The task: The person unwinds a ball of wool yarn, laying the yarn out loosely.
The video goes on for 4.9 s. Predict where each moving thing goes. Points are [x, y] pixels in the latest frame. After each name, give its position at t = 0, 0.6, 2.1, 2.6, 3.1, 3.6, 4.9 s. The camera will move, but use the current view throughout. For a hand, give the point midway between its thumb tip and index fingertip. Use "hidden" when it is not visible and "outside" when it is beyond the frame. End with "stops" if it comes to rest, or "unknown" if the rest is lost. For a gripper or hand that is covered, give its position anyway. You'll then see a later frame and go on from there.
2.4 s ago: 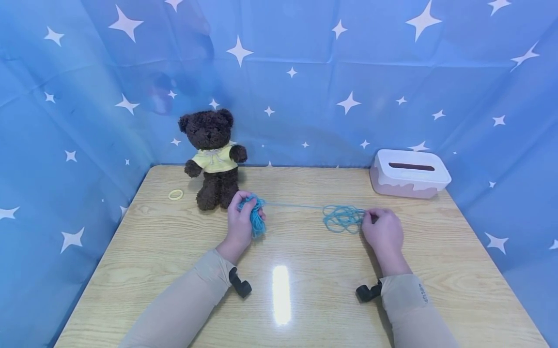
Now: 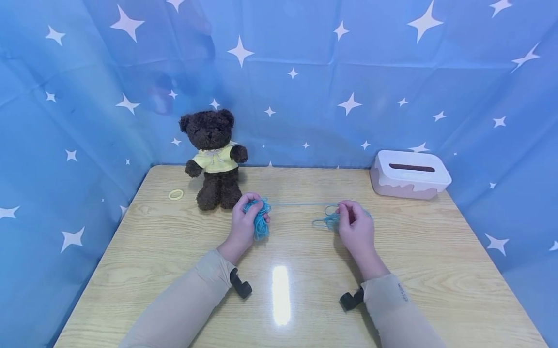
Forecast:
right hand: [347, 206] [373, 207] [322, 205] [285, 211] [316, 200] [354, 197] [300, 211]

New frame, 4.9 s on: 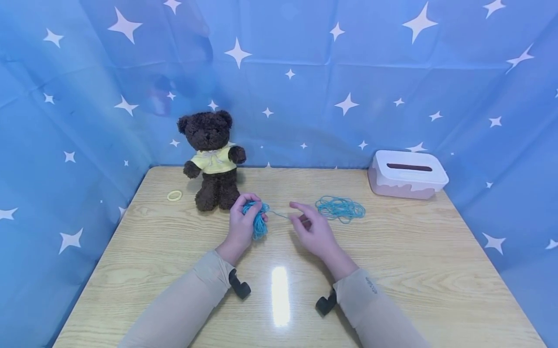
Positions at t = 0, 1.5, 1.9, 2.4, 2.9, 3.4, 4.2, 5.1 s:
right hand: [298, 211] [349, 198] [368, 200] [364, 201] [308, 206] [282, 216] [305, 207] [362, 200]

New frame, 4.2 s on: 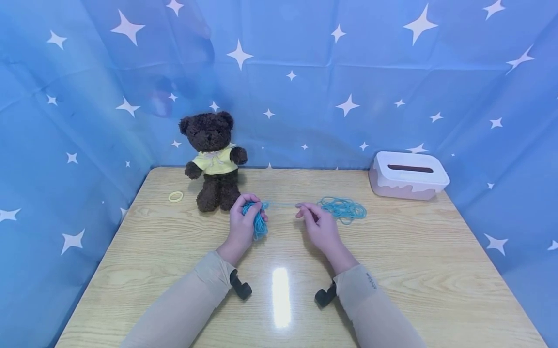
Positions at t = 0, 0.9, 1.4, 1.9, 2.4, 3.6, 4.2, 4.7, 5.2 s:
right hand: [306, 208] [363, 201] [360, 201] [325, 208] [296, 209] [325, 205] [365, 203] [363, 206] [331, 206]

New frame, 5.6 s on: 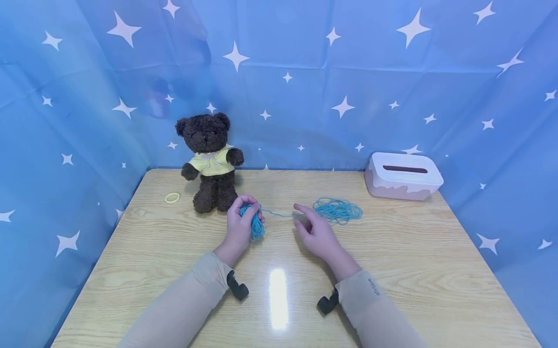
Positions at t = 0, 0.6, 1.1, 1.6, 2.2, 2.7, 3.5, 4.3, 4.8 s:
right hand: [302, 214] [289, 216] [285, 216] [286, 219] [308, 208] [334, 204] [350, 201] stops

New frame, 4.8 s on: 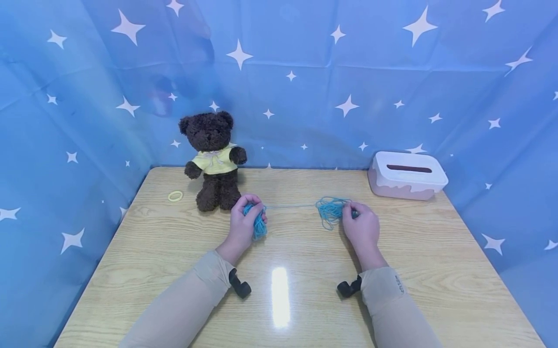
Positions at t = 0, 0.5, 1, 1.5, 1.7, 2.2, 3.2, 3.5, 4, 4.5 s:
right hand: [353, 204] [345, 203] [294, 213] [291, 219] [291, 220] [297, 220] [333, 201] [358, 196] [369, 204] [356, 201]

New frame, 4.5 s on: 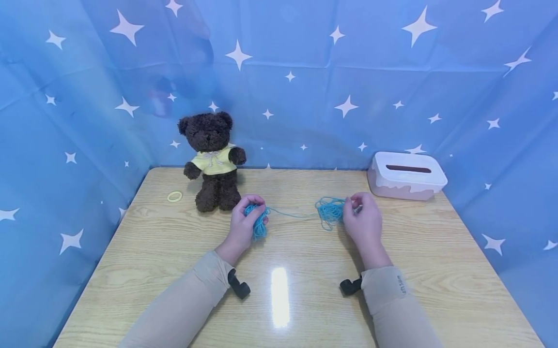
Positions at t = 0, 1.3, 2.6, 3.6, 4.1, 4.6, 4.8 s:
right hand: [356, 201] [290, 214] [373, 205] [300, 213] [285, 219] [330, 210] [347, 208]

